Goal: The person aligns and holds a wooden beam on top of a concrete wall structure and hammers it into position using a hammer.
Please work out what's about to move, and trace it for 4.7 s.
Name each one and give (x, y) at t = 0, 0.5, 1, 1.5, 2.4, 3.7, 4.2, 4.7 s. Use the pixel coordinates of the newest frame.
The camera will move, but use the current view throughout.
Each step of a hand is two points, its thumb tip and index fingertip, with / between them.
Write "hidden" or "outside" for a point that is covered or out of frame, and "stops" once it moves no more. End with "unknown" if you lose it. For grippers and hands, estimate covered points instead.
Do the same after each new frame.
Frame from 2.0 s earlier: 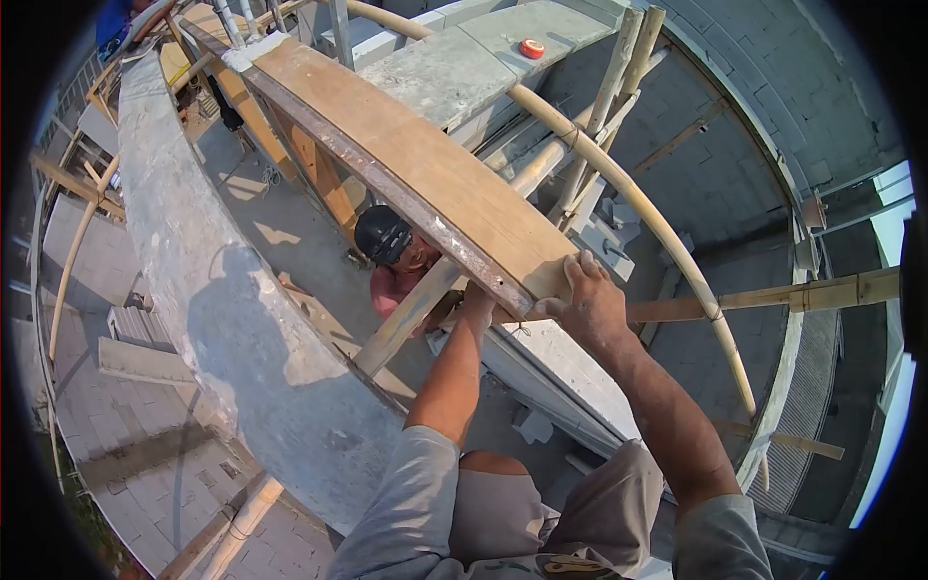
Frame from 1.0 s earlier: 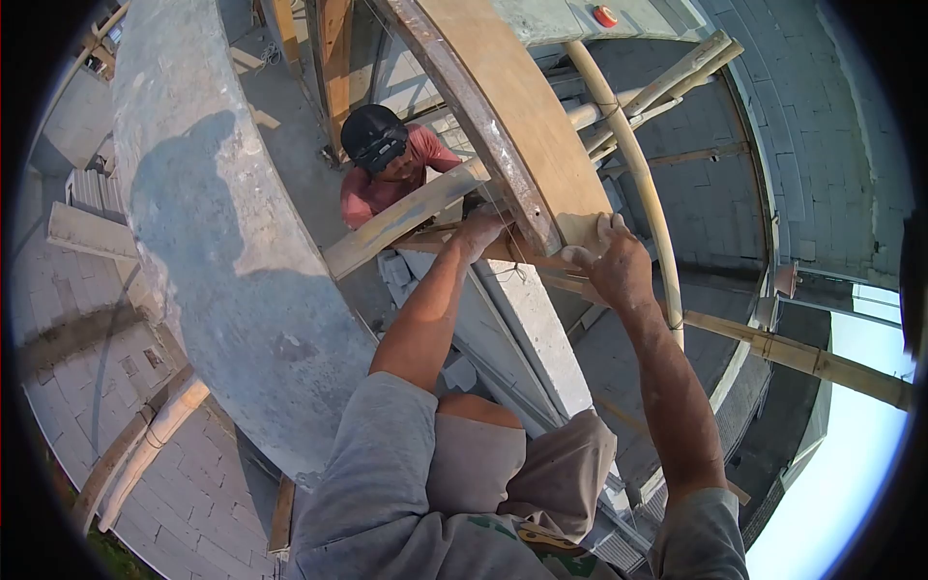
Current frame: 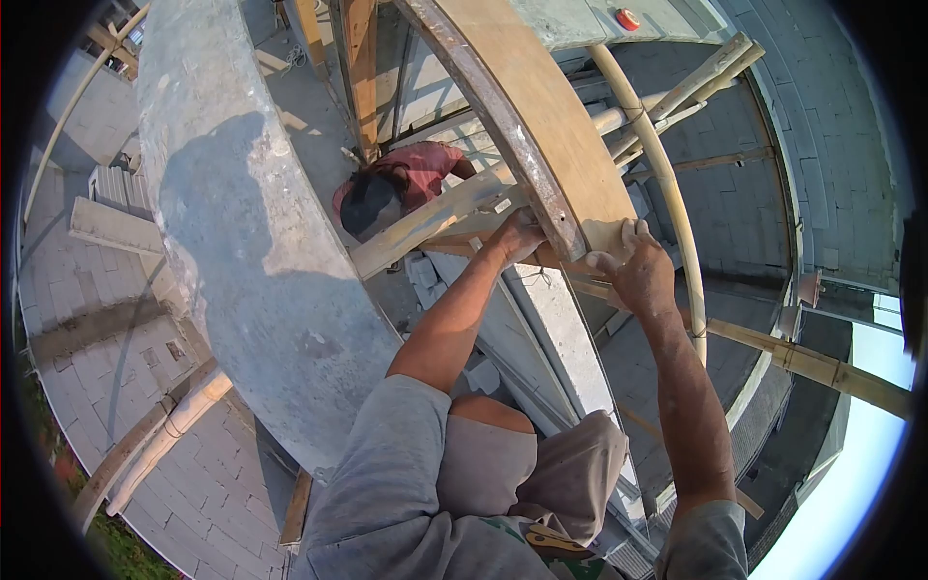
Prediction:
wooden door frame with top beam: (525, 109) (475, 49) (480, 45) (494, 74) (529, 95) (562, 94) (574, 131) (584, 140)
left hand: (562, 232)/(563, 216) (553, 230)/(554, 217) (549, 226)/(550, 215) (541, 227)/(538, 219) (482, 209)/(479, 206) (628, 215)/(623, 190) stops
right hand: (587, 266)/(630, 226) (590, 265)/(633, 226) (588, 264)/(630, 223) (589, 262)/(631, 227) (588, 261)/(628, 229) (593, 300)/(619, 263) (606, 384)/(607, 368) (599, 388)/(597, 378)

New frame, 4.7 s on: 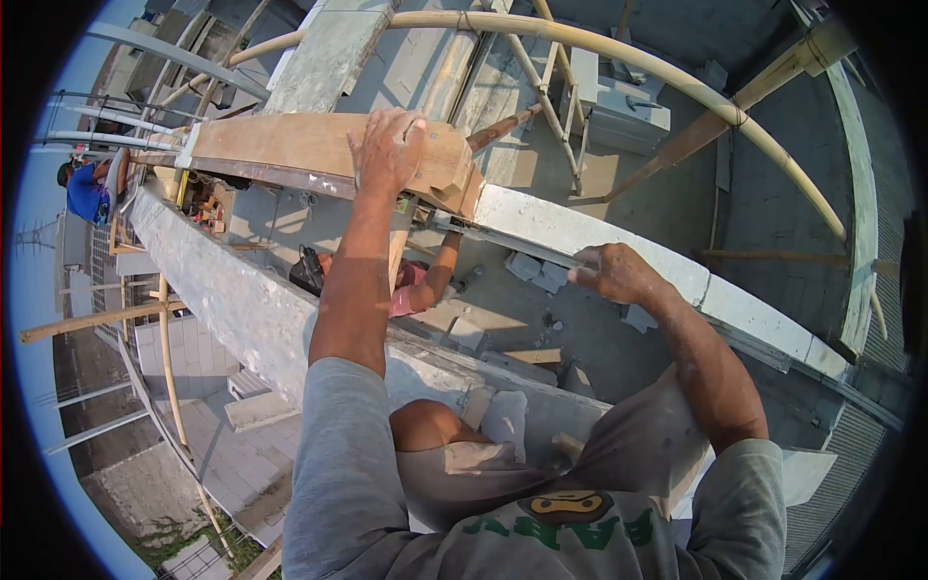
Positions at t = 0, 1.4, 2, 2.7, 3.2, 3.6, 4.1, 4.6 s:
wooden door frame with top beam: (316, 149) (313, 145) (322, 143) (332, 141) (359, 143) (361, 137) (341, 137) (334, 145)
hammer with green handle: hidden hidden (575, 493) (575, 493) (580, 499) (562, 492) (637, 474) (569, 139)
right hand: (570, 275)/(581, 264) (543, 285)/(553, 282) (587, 370)/(595, 373) (619, 459)/(624, 464) (558, 499)/(571, 492) (549, 496)/(559, 496) (614, 478)/(622, 483) (545, 144)/(560, 146)

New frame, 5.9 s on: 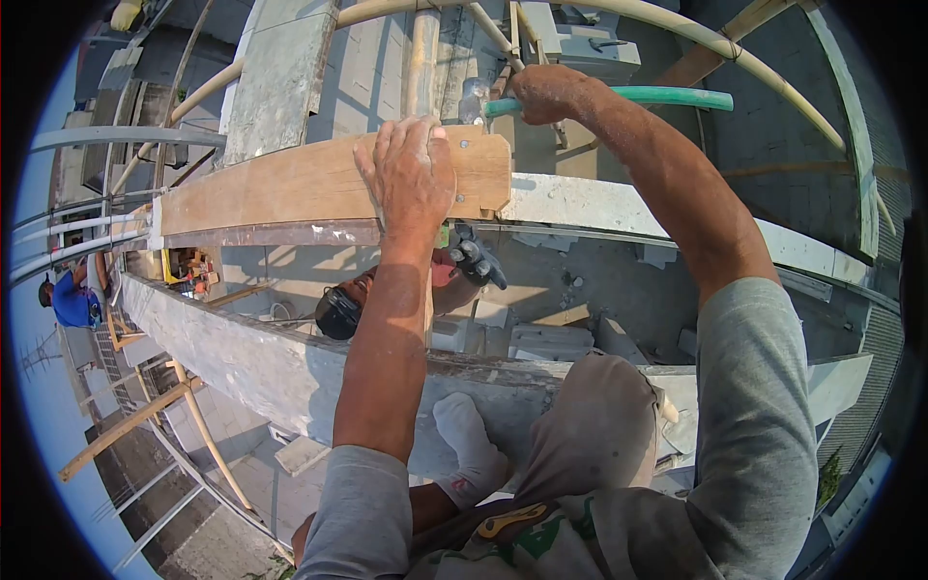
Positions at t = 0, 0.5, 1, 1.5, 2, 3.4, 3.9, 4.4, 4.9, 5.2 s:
hammer with green handle: (566, 100) (574, 86) (566, 105) (566, 101) (573, 102) (566, 108) (571, 103) (578, 83) (571, 112) (583, 81)
right hand: (531, 116)/(533, 103) (539, 90)/(537, 85) (532, 119)/(532, 108) (534, 118)/(533, 109) (538, 110)/(537, 101) (533, 122)/(527, 115) (539, 116)/(531, 113) (541, 91)/(539, 82) (538, 124)/(532, 120) (544, 90)/(542, 85)

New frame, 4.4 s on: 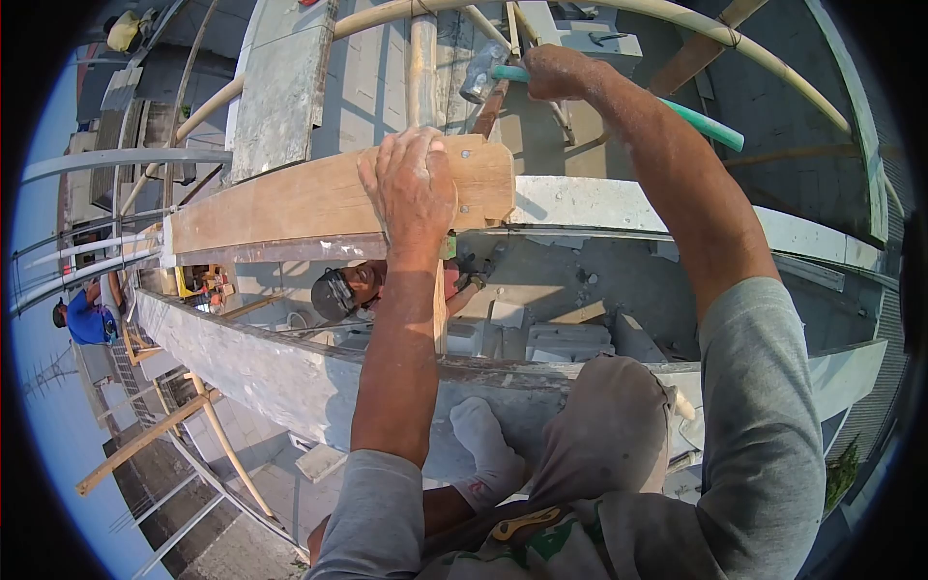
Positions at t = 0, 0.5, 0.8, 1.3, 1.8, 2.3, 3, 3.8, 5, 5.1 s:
wooden door frame with top beam: (334, 199) (334, 197) (332, 198) (331, 197) (329, 199) (333, 198) (315, 216) (330, 202) stops
hammer with green handle: (577, 83) (572, 113) (583, 81) (574, 115) (570, 109) (574, 114) (578, 125) (580, 125) (580, 116) (591, 99)
left hand: (436, 147)/(431, 133) (437, 148)/(432, 134) (436, 146)/(432, 133) (438, 147)/(431, 132) (437, 148)/(432, 132) (438, 148)/(431, 133) (439, 252)/(427, 237) (435, 232)/(436, 216) (461, 126)/(442, 131) (460, 128)/(442, 134)
right hand: (540, 93)/(538, 84) (540, 127)/(534, 122) (543, 91)/(542, 87) (542, 130)/(536, 125) (539, 126)/(534, 124) (543, 129)/(535, 127) (538, 136)/(533, 129) (545, 135)/(537, 128) (551, 124)/(535, 116) (558, 105)/(544, 97)

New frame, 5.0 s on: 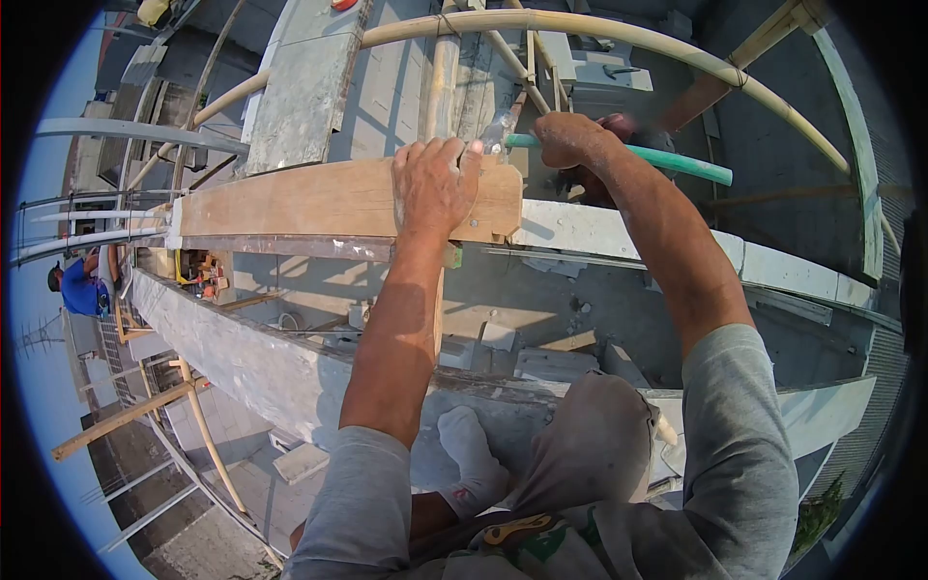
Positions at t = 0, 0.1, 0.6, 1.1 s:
hammer with green handle: (587, 146) (599, 132) (590, 138) (588, 119)
right hand: (560, 152)/(546, 144) (568, 135)/(555, 126) (554, 152)/(544, 148) (557, 122)/(557, 115)

